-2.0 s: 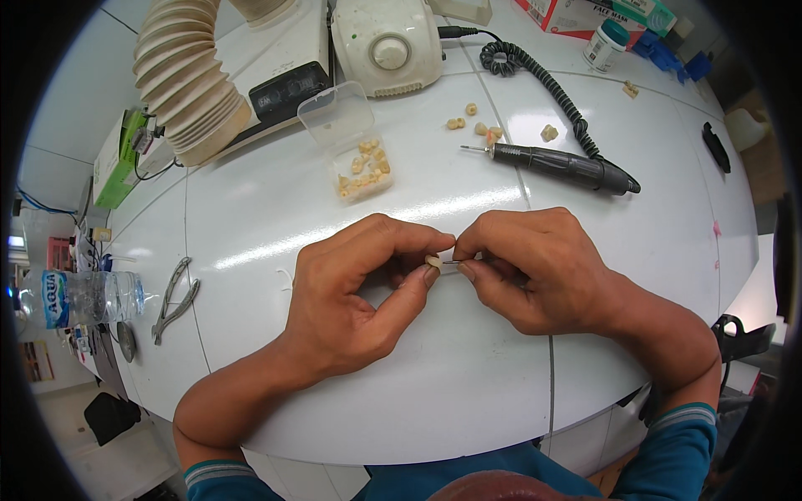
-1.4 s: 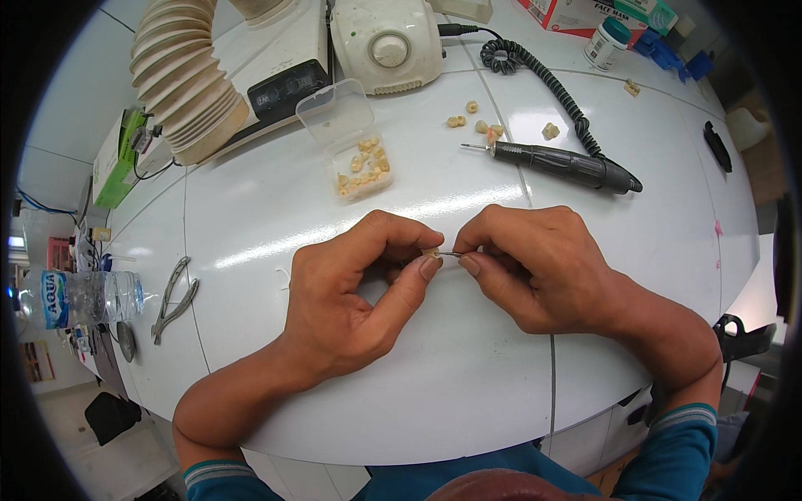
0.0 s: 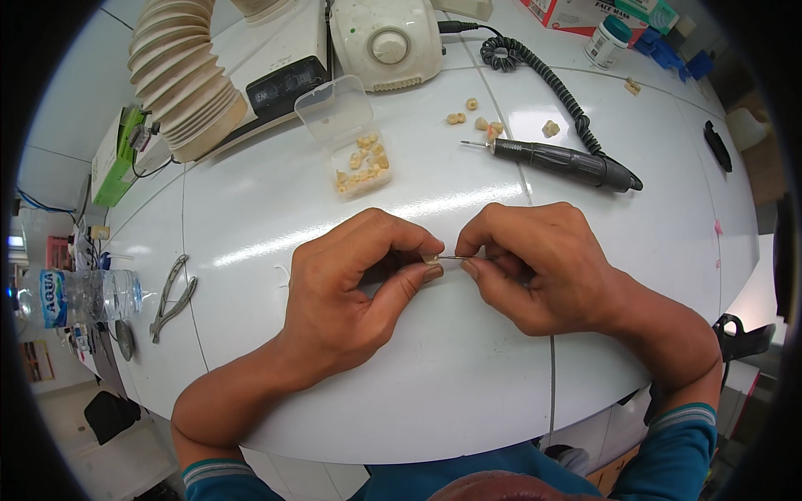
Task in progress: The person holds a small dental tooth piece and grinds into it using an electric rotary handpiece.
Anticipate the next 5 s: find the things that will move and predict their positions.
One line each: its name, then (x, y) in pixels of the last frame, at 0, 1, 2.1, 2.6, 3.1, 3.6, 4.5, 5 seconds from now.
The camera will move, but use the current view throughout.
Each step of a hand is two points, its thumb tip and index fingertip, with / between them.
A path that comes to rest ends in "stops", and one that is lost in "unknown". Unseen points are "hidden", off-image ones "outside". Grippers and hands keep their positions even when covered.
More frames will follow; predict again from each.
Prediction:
small ivory tooth piece: (430, 259) (430, 254) (420, 232) (420, 227) (421, 229) (424, 231) (426, 229) (424, 235)
thin metal pin: (452, 258) (455, 252) (507, 131) (536, 120) hidden hidden hidden hidden
black rotary handpiece with coiled cord: (560, 162) (560, 162) (560, 162) (560, 162) (522, 150) (499, 150) (496, 148) (498, 158)
left hand: (419, 272)/(423, 252) (421, 266)/(421, 243) (418, 248)/(416, 226) (418, 244)/(415, 224) (417, 244)/(415, 222) (423, 245)/(418, 223) (427, 245)/(420, 225) (423, 251)/(417, 228)
right hand: (480, 266)/(480, 254) (478, 259)/(483, 251) (526, 147)/(525, 136) (558, 120)/(554, 115) (521, 164)/(527, 139) (512, 169)/(515, 146) (511, 169)/(509, 141) (506, 172)/(508, 147)

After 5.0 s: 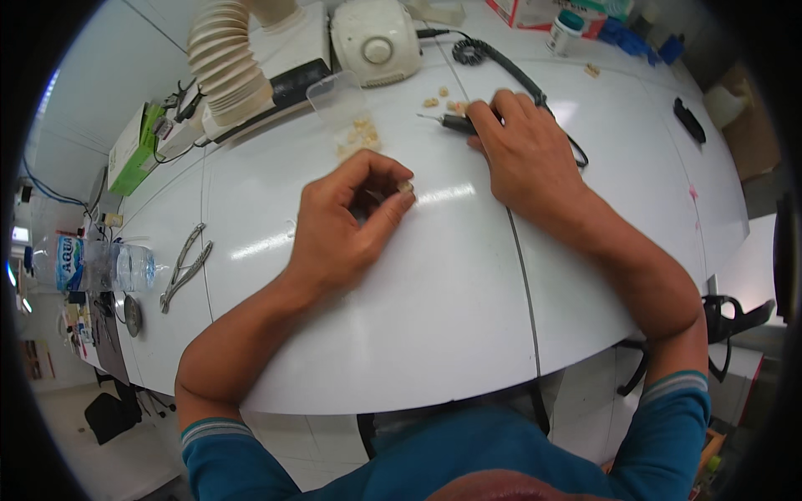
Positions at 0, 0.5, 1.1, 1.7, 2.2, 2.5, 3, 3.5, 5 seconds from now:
small ivory tooth piece: (406, 188) hidden hidden (380, 161) (393, 182) (396, 184) (404, 187) stops
black rotary handpiece with coiled cord: (464, 124) hidden hidden (453, 124) (458, 145) (462, 161) (456, 175) stops
left hand: (406, 200)/(400, 183) (332, 127)/(328, 113) (319, 126)/(313, 115) (382, 171)/(373, 153) (395, 195)/(388, 177) (400, 198)/(392, 181) (403, 202)/(397, 186) stops
right hand: (475, 138)/(474, 117) (427, 108)/(423, 101) (418, 108)/(411, 100) (442, 136)/(452, 117) (444, 155)/(483, 161) (448, 171)/(490, 178) (446, 189)/(488, 186) (453, 189)/(493, 189) (446, 196)/(488, 190)

